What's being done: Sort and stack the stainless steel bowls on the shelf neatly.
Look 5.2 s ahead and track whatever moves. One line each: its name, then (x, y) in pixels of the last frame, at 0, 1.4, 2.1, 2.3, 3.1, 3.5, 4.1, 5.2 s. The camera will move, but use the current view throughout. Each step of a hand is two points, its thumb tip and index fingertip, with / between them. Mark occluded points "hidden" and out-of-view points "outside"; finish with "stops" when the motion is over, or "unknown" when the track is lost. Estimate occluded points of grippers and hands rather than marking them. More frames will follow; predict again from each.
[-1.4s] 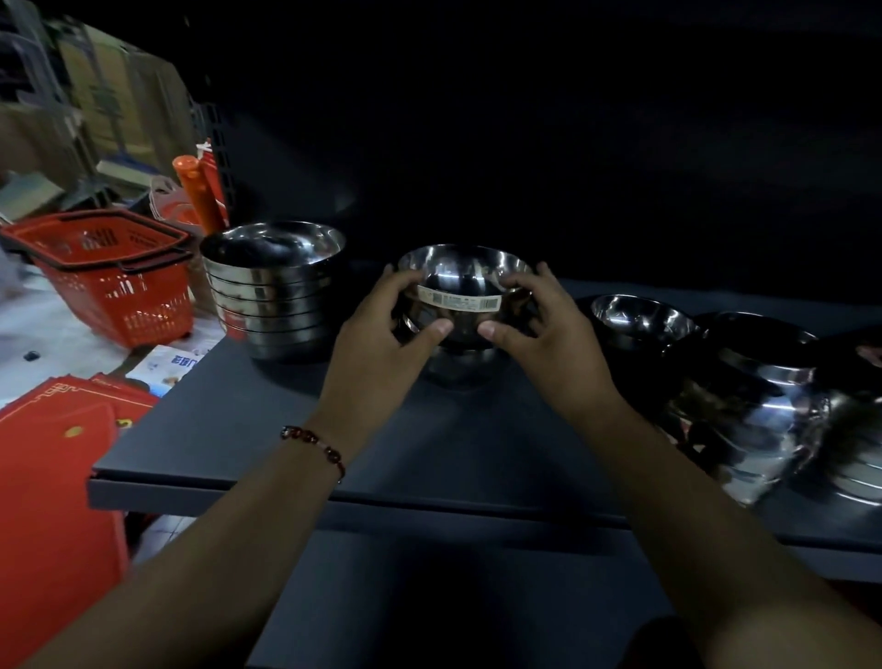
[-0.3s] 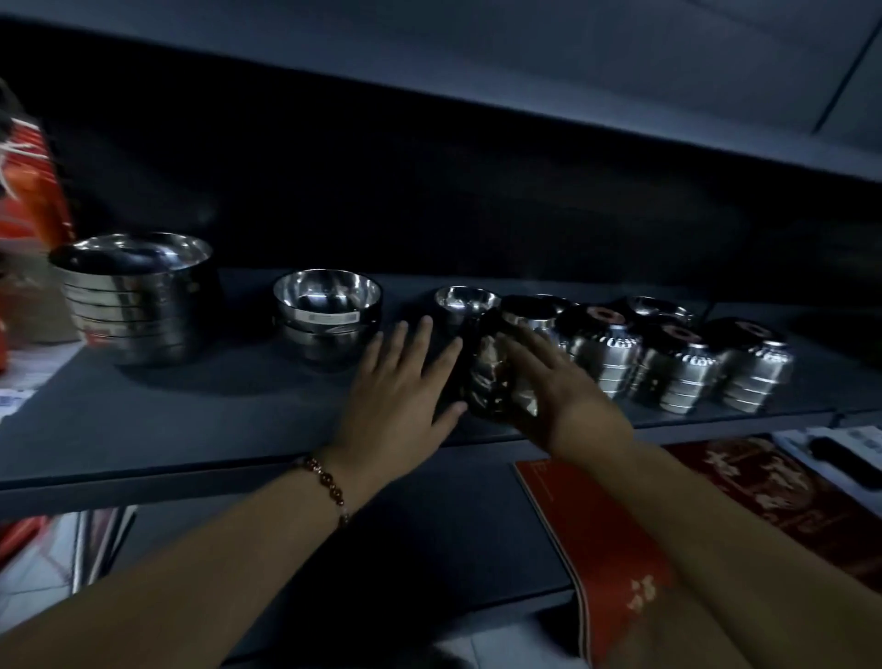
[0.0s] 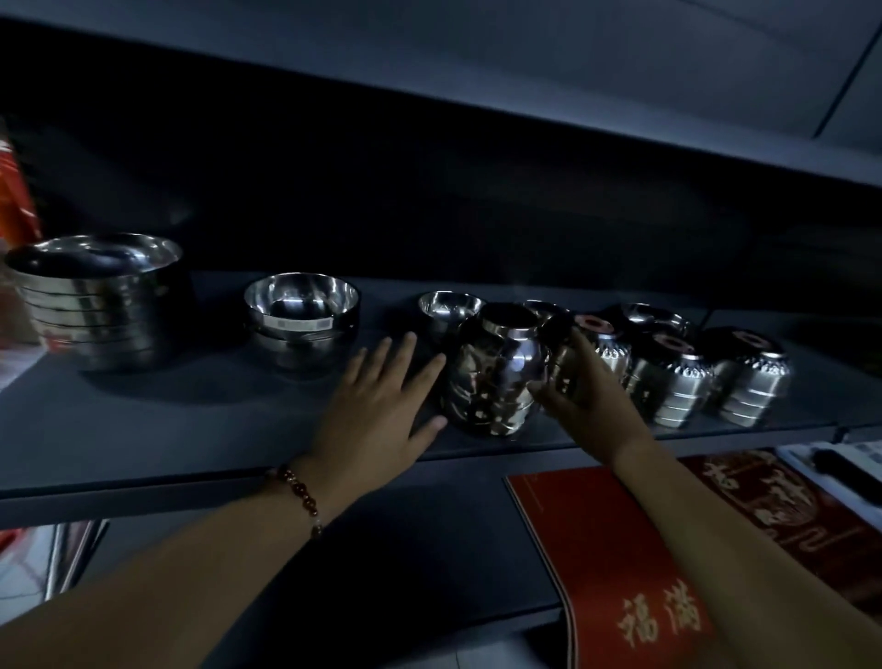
smooth steel bowl with barcode label: (502, 348) (404, 310) (501, 348) (514, 361) (499, 289) (465, 296) (462, 310) (468, 319)
smooth steel bowl: (493, 389) (493, 389) (493, 389) (493, 389) (493, 389) (493, 389) (493, 389) (373, 345)
left hand: (443, 416)/(436, 351) (403, 368)/(354, 273) (499, 409)/(484, 342) (519, 399)/(487, 342) (465, 365)/(459, 291) (452, 367)/(450, 312) (411, 389)/(410, 340) (401, 404)/(360, 304)
right hand: (522, 385)/(548, 320) (413, 351)/(443, 289) (569, 342)/(508, 385) (526, 402)/(548, 309) (494, 320)/(500, 305) (458, 321)/(463, 308) (454, 340)/(464, 315) (408, 404)/(423, 322)

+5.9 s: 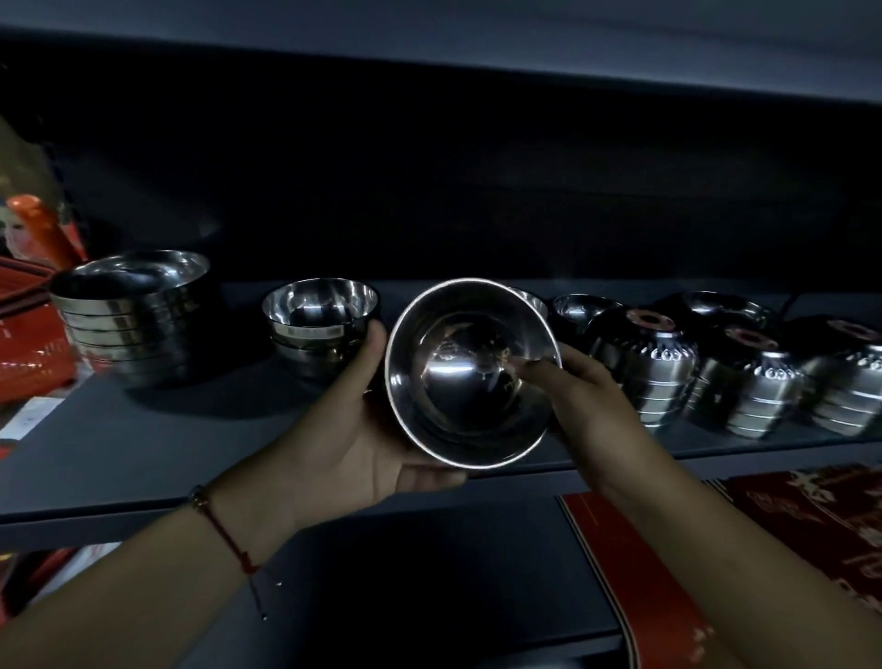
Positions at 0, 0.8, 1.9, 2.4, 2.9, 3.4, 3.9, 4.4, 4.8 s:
smooth steel bowl: (471, 372) (513, 395) (504, 293) (502, 303) stops
smooth steel bowl with barcode label: (385, 405) (385, 405) (385, 405) (385, 405) (385, 405) (381, 408) (423, 395) (479, 388) (485, 395)
left hand: (390, 325)/(470, 370) (518, 424)/(477, 340) (499, 321)/(491, 279) (475, 358)/(462, 293) (409, 427)/(402, 356) (409, 460)/(392, 364) (422, 418)/(395, 334) (398, 357)/(436, 362) (479, 455)/(429, 334)
right hand: (509, 360)/(498, 353) (597, 363)/(563, 337) (505, 324)/(522, 285) (520, 352)/(534, 274) (435, 460)/(423, 370) (416, 469)/(413, 375) (478, 411)/(483, 326) (521, 384)/(506, 383) (533, 363)/(516, 380)

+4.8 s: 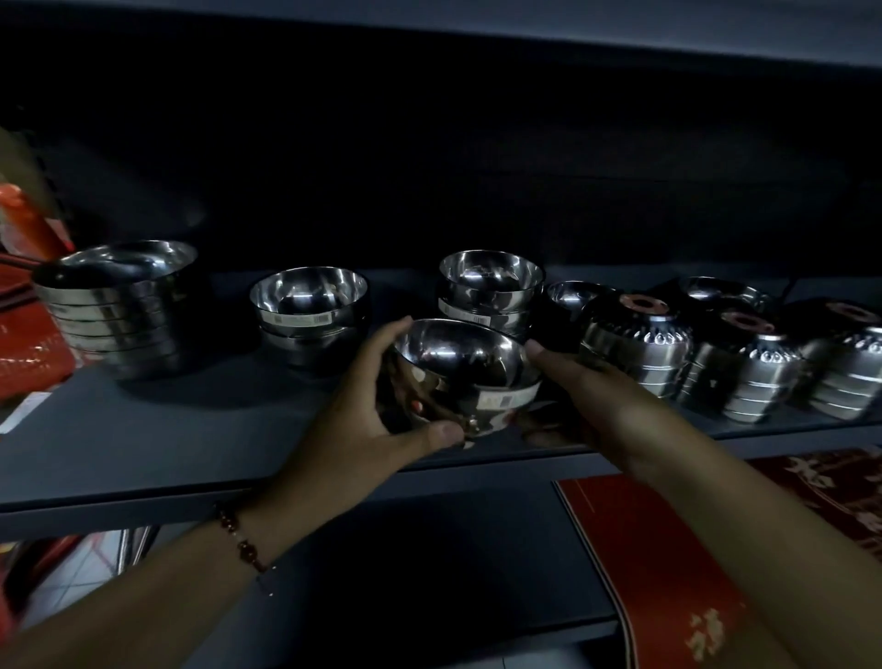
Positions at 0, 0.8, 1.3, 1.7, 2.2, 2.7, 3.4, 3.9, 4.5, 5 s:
smooth steel bowl with barcode label: (464, 377) (503, 225) (495, 251) stops
small patterned steel bowl with red sticker: (641, 328) (641, 328) (641, 328) (641, 328) (641, 328) (641, 328) (592, 342) (600, 322) (675, 323) (693, 312)
left hand: (461, 439)/(412, 318) (482, 274)/(444, 212) (484, 300)/(458, 241) (477, 307)/(454, 250) (518, 380)/(515, 327) (616, 382)/(613, 306) (583, 409)/(584, 325) (581, 386)/(580, 300) (659, 415)/(662, 299) (678, 385)/(639, 268)
right hand: (520, 347)/(504, 365) (505, 276)/(541, 208) (504, 298)/(520, 246) (503, 295)/(539, 236) (569, 374)/(581, 295) (652, 351)/(683, 305) (607, 399)/(644, 318) (614, 393)/(658, 293) (762, 308)/(698, 330) (716, 358)/(720, 316)

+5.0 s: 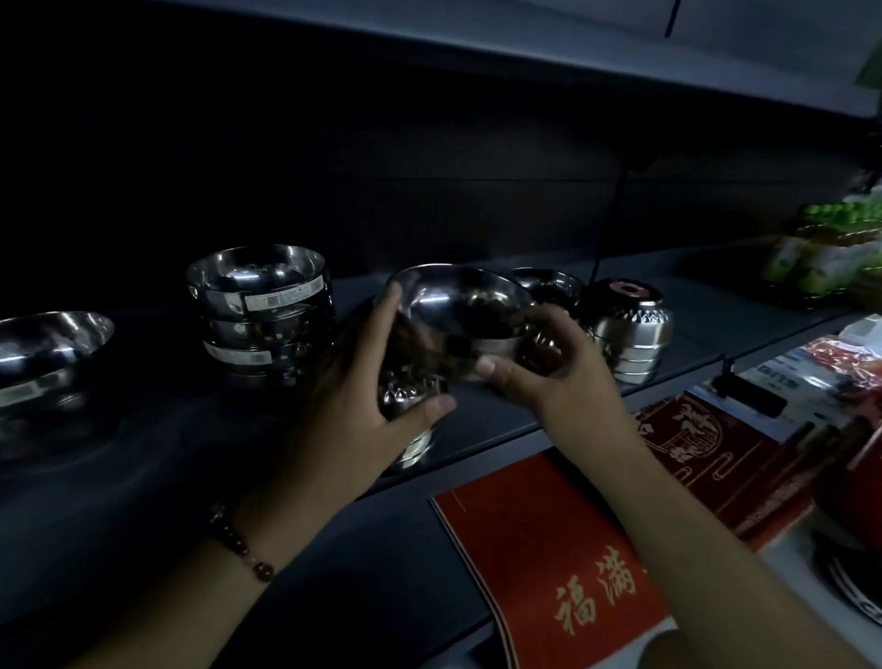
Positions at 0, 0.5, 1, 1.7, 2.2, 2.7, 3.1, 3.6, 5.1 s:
small patterned steel bowl with red sticker: (460, 321) (414, 280) (400, 297) (412, 293) stops
small patterned steel bowl with red sticker: (408, 393) (408, 393) (408, 393) (373, 359) (394, 316) (430, 355) (422, 346) (447, 299) (417, 287)
small patterned steel bowl with red sticker: (415, 439) (415, 439) (415, 439) (415, 439) (415, 439) (415, 439) (415, 439) (415, 439) (400, 381)
left hand: (455, 403)/(399, 281) (423, 418)/(408, 353) (418, 416)/(407, 349) (418, 433)/(397, 346) (373, 312)/(378, 284) (358, 319)/(385, 317) (431, 394)/(383, 311) (434, 391)/(389, 290) (422, 401)/(400, 333)
right hand: (478, 371)/(491, 320) (422, 305)/(444, 303) (411, 333)/(440, 315) (450, 359)/(455, 316) (468, 362)/(466, 306) (504, 351)/(492, 324) (470, 376)/(486, 285) (464, 334)/(482, 296) (475, 402)/(448, 326)

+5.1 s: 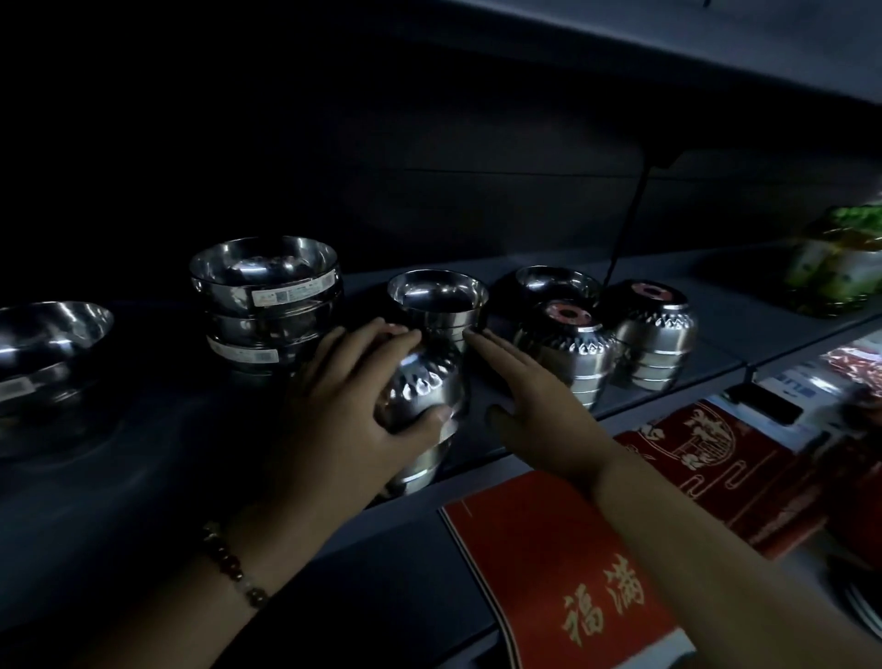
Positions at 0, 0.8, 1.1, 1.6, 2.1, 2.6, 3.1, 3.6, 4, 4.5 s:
small patterned steel bowl with red sticker: (418, 388) (453, 365) (459, 384) (440, 367) (431, 352) (470, 281) (439, 269) (433, 283) stops
small patterned steel bowl with red sticker: (415, 468) (415, 468) (415, 468) (415, 468) (415, 468) (415, 468) (415, 468) (415, 468) (398, 425) (431, 416)
left hand: (442, 409)/(417, 334) (360, 307)/(441, 323) (357, 319)/(396, 311) (441, 427)/(402, 320) (437, 407)/(370, 294) (449, 432)/(416, 330) (450, 469)/(426, 356) (451, 460)/(424, 355) (446, 459)/(417, 364) (440, 378)/(418, 325)
right hand: (493, 408)/(466, 328) (510, 350)/(502, 297) (516, 363)/(503, 348) (504, 365)/(525, 275) (458, 406)/(447, 346) (477, 314)/(489, 286) (436, 299)/(448, 277) (437, 325)/(448, 278) (470, 379)/(475, 315) (479, 418)/(482, 336)

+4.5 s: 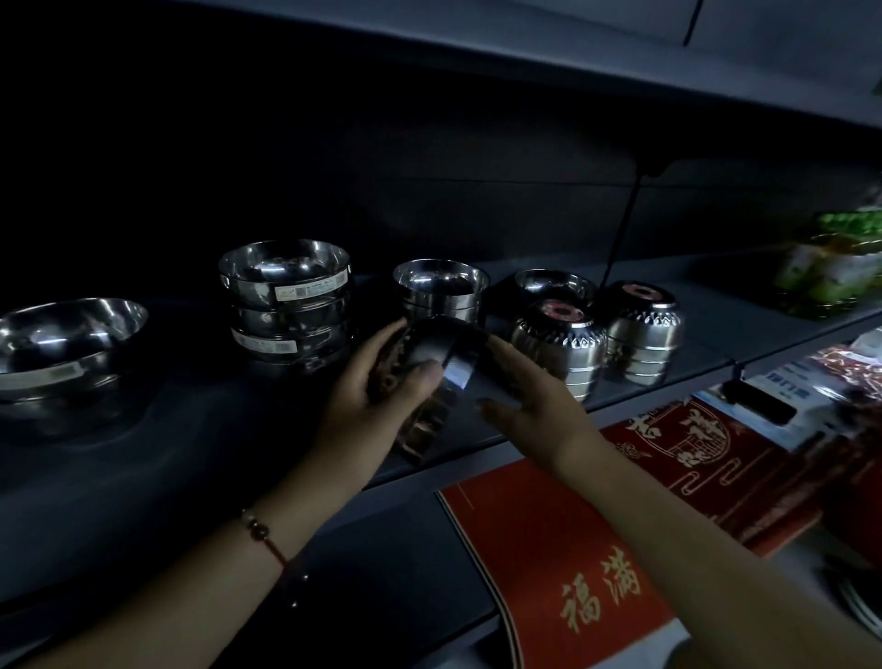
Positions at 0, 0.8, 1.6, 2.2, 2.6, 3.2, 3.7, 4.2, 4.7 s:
small patterned steel bowl with red sticker: (436, 383) (447, 394) (460, 271) (440, 270) stops
nested patterned steel bowls with red sticker: (561, 335) (561, 335) (561, 335) (561, 335) (561, 335) (561, 335) (566, 315) (604, 329) (476, 366)
left hand: (443, 359)/(423, 315) (452, 460)/(406, 327) (430, 360)/(401, 284) (428, 380)/(420, 320) (454, 394)/(445, 330) (553, 379)/(529, 317) (554, 361)/(515, 298) (555, 420)/(557, 318) (460, 407)/(435, 350)
right hand: (479, 402)/(481, 327) (497, 370)/(493, 386) (470, 306)/(482, 269) (438, 289)/(447, 265) (474, 363)/(479, 299) (578, 373)/(611, 326) (576, 371)/(617, 306) (658, 315)/(631, 329) (527, 371)/(528, 335)

